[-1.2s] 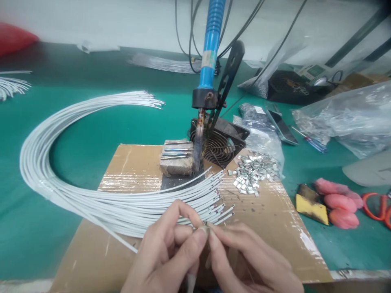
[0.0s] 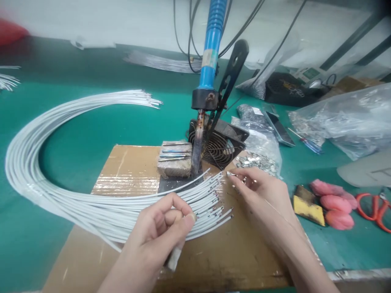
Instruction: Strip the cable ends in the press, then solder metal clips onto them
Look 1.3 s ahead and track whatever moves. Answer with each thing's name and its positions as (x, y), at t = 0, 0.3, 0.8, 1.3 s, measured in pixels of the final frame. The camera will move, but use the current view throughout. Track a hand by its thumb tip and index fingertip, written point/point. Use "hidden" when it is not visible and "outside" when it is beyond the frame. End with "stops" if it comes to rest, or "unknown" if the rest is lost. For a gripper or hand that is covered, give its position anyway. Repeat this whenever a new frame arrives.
white cable: (116, 247) (110, 241) (163, 220) (165, 220)
small metal clip: (230, 174) (227, 177) (222, 197) (191, 202)
thin solder wire: (278, 213) (270, 208) (259, 217) (227, 222)
left hand: (199, 205)/(188, 224) (196, 200)/(185, 217) (190, 199)/(181, 213) (194, 205)/(183, 215)
right hand: (233, 176)/(231, 177) (230, 177)/(233, 181) (221, 195)/(224, 196) (195, 200)/(195, 205)

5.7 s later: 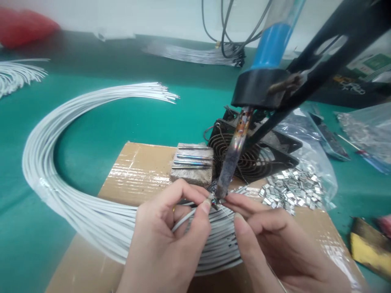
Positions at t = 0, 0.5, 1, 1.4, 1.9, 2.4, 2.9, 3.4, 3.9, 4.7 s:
thin solder wire: (279, 282) (279, 282) (280, 283) (281, 285) (285, 289) (284, 290) (284, 291) (281, 284) (276, 279) (274, 276)

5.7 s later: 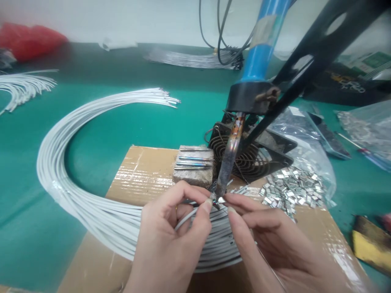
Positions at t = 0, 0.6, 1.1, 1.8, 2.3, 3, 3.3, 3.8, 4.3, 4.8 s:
thin solder wire: hidden (268, 266) (266, 264) (266, 263) (265, 261) (264, 260) (264, 260) (263, 257) (261, 257) (259, 255)
left hand: (212, 199)/(215, 210) (210, 200)/(214, 213) (206, 201)/(211, 213) (208, 200)/(213, 213) (206, 201)/(212, 214) (207, 202)/(213, 214) (208, 200)/(214, 211) (207, 202)/(213, 214) (206, 206)/(213, 219) (206, 205)/(214, 217)

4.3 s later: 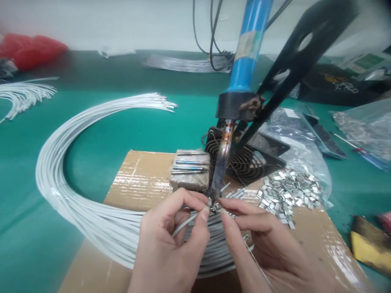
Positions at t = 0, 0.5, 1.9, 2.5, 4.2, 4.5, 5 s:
white cable: (183, 225) (181, 226) (181, 225) (182, 224) hidden hidden (79, 283)
thin solder wire: (255, 260) (253, 259) (253, 258) (253, 258) hidden outside hidden
right hand: (222, 218)/(226, 229) (221, 221)/(224, 230) (222, 218)/(223, 224) (222, 220)/(224, 225) outside (386, 262)/outside unknown

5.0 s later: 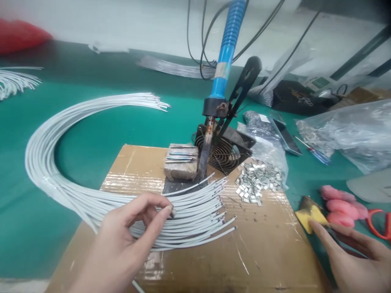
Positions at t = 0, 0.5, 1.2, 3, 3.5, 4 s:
white cable: hidden hidden hidden (133, 239) (133, 269) (207, 243)
thin solder wire: hidden hidden (240, 224) hidden hidden (260, 252)
yellow sponge: hidden hidden (201, 196) (318, 224) stops
left hand: (172, 208)/(172, 211) (180, 204)/(178, 206) (186, 190)/(195, 186) (158, 250)/(180, 244) outside (216, 241)/(203, 260)

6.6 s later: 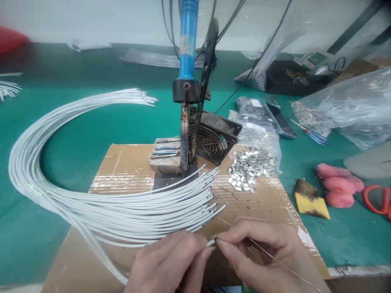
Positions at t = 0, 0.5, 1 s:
white cable: (210, 243) (205, 232) (200, 219)
thin solder wire: (284, 265) (271, 256) (258, 246)

